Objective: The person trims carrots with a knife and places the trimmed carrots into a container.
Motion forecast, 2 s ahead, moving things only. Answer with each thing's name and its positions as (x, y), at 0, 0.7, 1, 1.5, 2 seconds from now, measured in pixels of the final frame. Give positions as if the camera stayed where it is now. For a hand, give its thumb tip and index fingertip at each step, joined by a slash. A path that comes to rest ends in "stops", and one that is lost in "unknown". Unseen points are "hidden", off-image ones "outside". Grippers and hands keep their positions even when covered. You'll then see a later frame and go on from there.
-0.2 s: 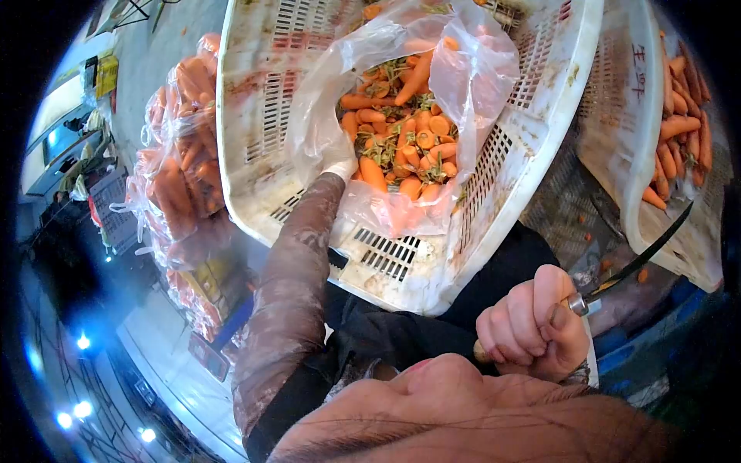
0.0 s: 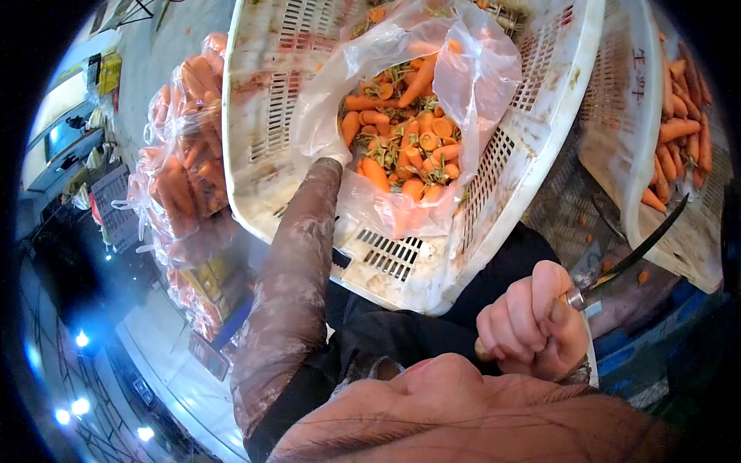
knife with wooden handle: (600, 285) (562, 353) (305, 317) (407, 137) (326, 289)
pair of large carrots: hidden (306, 210) (256, 292) (276, 328) (308, 281)
left hand: (346, 149)/(338, 122) (305, 259)/(333, 186) (286, 339)/(275, 266) (309, 362)/(291, 317) (321, 293)/(272, 280)
right hand: (564, 304)/(549, 322) (472, 334)/(485, 351) (306, 324)/(336, 322) (403, 175)/(437, 168) (343, 293)/(351, 290)

